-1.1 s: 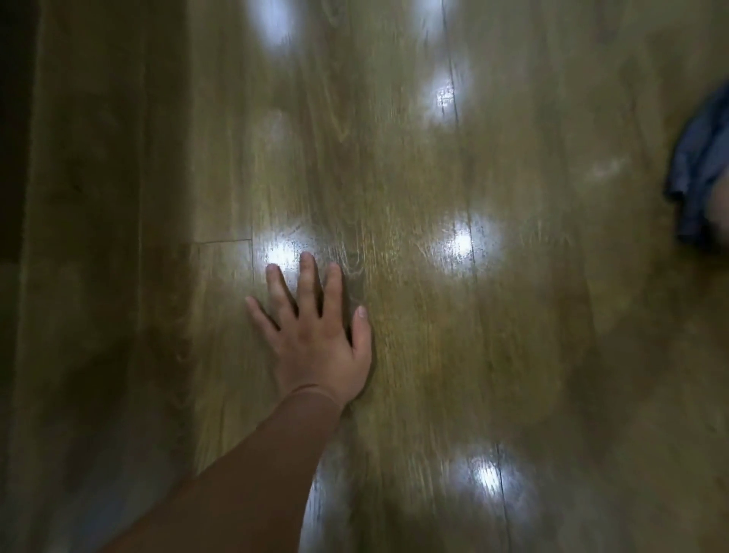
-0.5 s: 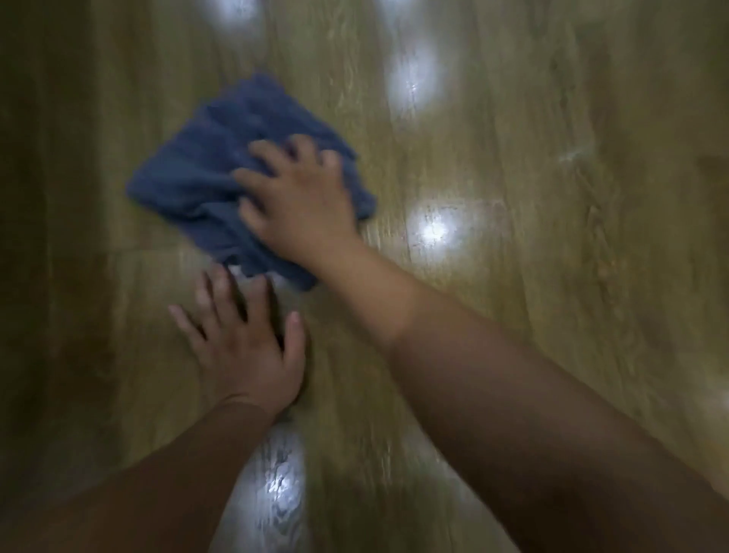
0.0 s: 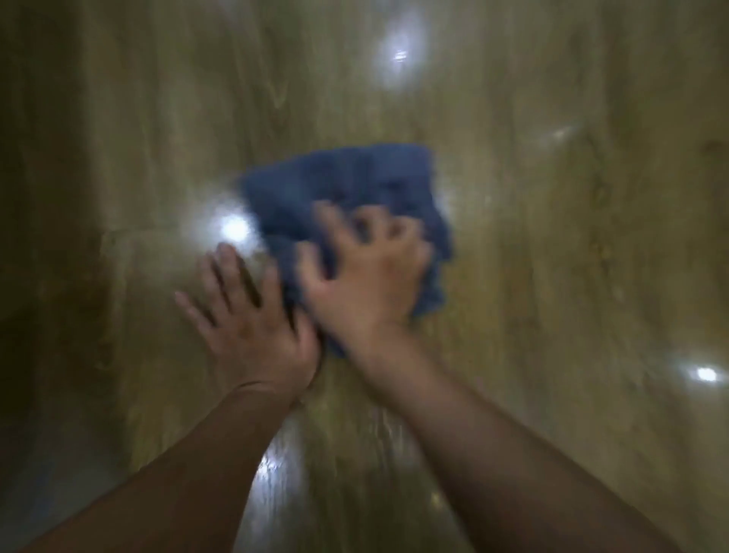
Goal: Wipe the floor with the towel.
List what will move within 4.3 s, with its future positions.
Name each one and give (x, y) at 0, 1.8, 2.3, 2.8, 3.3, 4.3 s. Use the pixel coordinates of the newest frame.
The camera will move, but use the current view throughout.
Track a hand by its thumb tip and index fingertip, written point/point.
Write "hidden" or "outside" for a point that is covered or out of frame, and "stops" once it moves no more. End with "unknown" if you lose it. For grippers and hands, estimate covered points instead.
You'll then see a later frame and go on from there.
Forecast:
blue towel: (353, 222) (708, 162) (429, 329) outside (315, 324) (273, 88)
left hand: (339, 290)/(330, 248) (288, 301)/(239, 258) (289, 298)/(240, 255) outside (276, 306)/(287, 257) (225, 42)/(236, 5)
right hand: (310, 244)/(325, 208) (697, 156)/outside (398, 371)/(420, 356) outside (301, 361)/(296, 292) (247, 97)/(244, 22)

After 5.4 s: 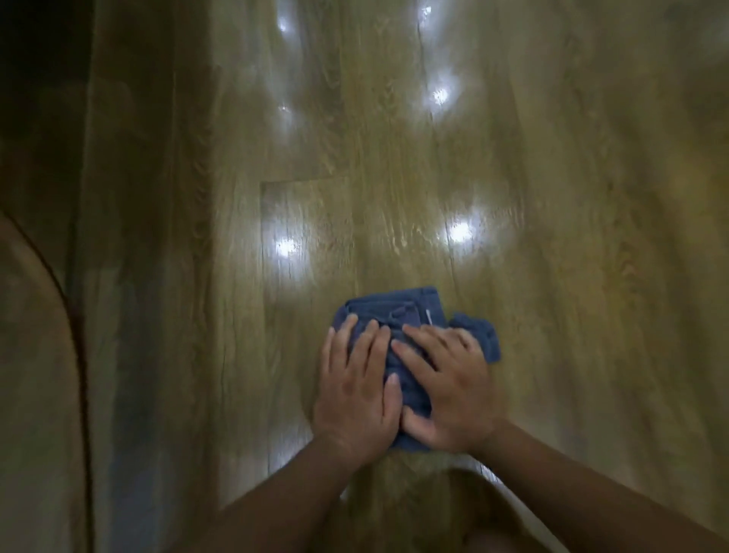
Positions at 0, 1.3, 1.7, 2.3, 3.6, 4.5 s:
blue towel: (404, 363) (460, 19) (465, 0) (469, 8) (648, 439) (578, 11)
left hand: (392, 372)/(379, 331) outside outside outside (653, 454)/(624, 409) outside
right hand: (399, 401)/(394, 346) (454, 36)/(448, 23) outside (461, 4)/outside (656, 466)/(636, 417) outside

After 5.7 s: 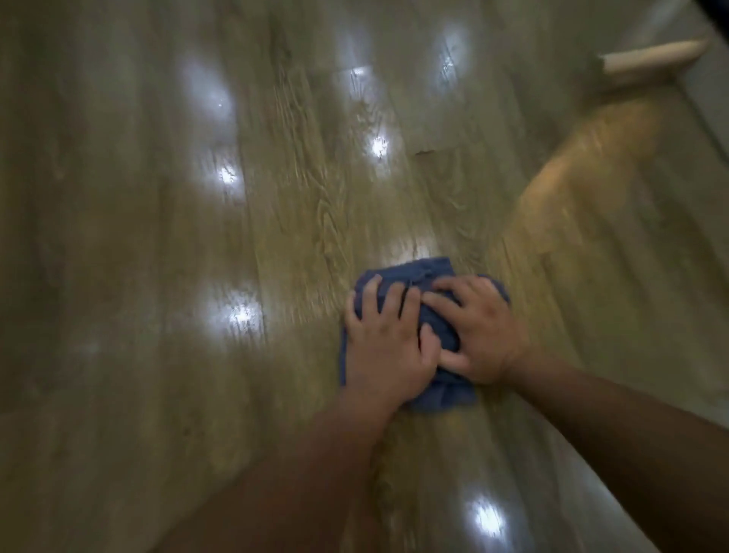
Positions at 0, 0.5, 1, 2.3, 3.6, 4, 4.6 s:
blue towel: (421, 331) (424, 134) (426, 131) (462, 285) (437, 92) (444, 111) (428, 509)
left hand: (425, 333)/(410, 299) (427, 120)/(409, 109) (428, 113)/(407, 105) (466, 278)/(440, 255) (439, 79)/(421, 74) (436, 94)/(421, 88) (425, 538)/(403, 484)
right hand: (426, 336)/(424, 298) (425, 125)/(422, 109) (423, 128)/(419, 109) (462, 292)/(456, 252) (437, 87)/(437, 72) (440, 96)/(443, 83) (428, 548)/(415, 482)

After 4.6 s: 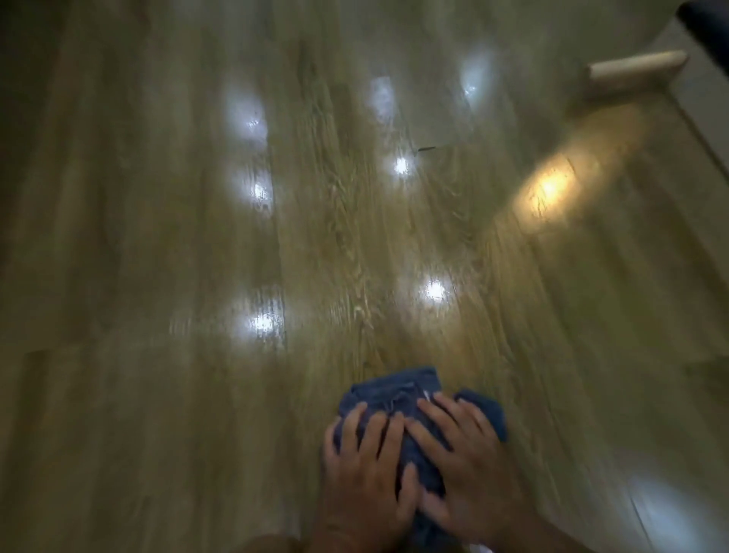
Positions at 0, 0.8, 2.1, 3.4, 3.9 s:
blue towel: (412, 450) (322, 84) (288, 393) (234, 136) (210, 371)
left hand: (408, 474)/(393, 431) (311, 69)/(308, 71) (272, 406)/(273, 368) (217, 128)/(211, 119) (196, 387)/(192, 357)
right hand: (410, 483)/(402, 426) (315, 77)/(317, 60) (277, 416)/(290, 361) (223, 132)/(233, 112) (200, 398)/(207, 347)

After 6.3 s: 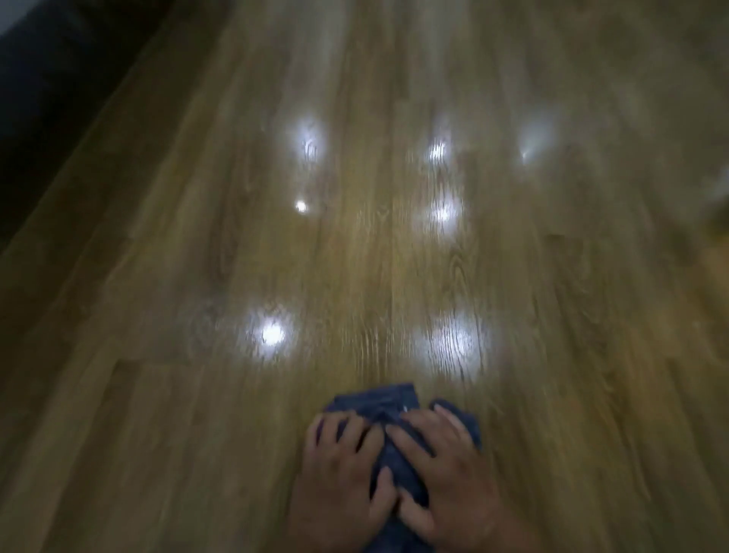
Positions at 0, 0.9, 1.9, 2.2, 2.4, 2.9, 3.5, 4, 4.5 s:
blue towel: (393, 465) (416, 202) (523, 169) (383, 145) (253, 166) (470, 154) (351, 158) (556, 229) (495, 279)
left hand: (382, 464)/(378, 438) (392, 191)/(380, 178) (349, 234)/(329, 222) (351, 236)/(331, 223) (350, 225)/(326, 233) (350, 235)/(330, 221) (351, 232)/(336, 218) (350, 231)/(334, 214) (435, 485)/(391, 367)
right hand: (400, 516)/(387, 464) (423, 205)/(425, 183) (523, 150)/(549, 150) (361, 147)/(388, 125) (240, 183)/(240, 147) (453, 158)/(486, 143) (356, 177)/(357, 147) (546, 249)/(579, 225) (488, 308)/(504, 272)

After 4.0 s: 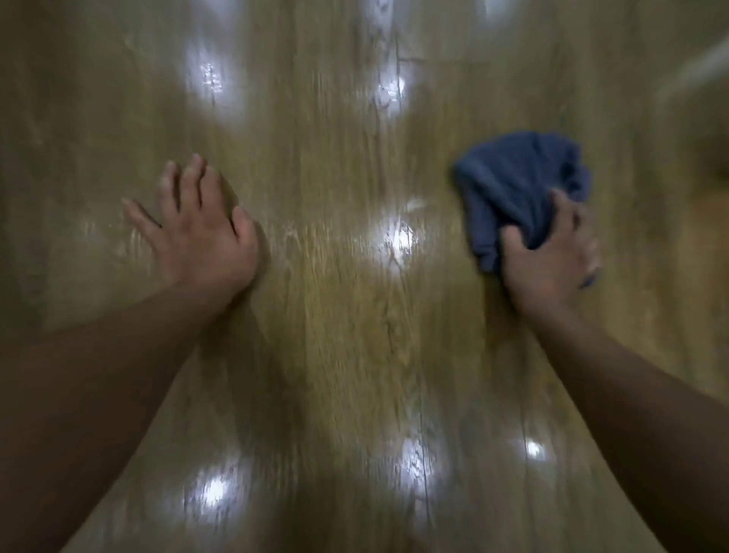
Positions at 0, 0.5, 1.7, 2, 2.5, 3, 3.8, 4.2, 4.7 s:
blue towel: (524, 200) (442, 284) outside outside outside outside outside outside outside
left hand: (237, 212)/(210, 177) (364, 537)/(309, 413) outside outside outside outside outside outside outside
right hand: (508, 230)/(554, 194) (430, 325)/(454, 269) outside/(508, 526) outside/(522, 522) outside outside outside outside/(291, 517) outside

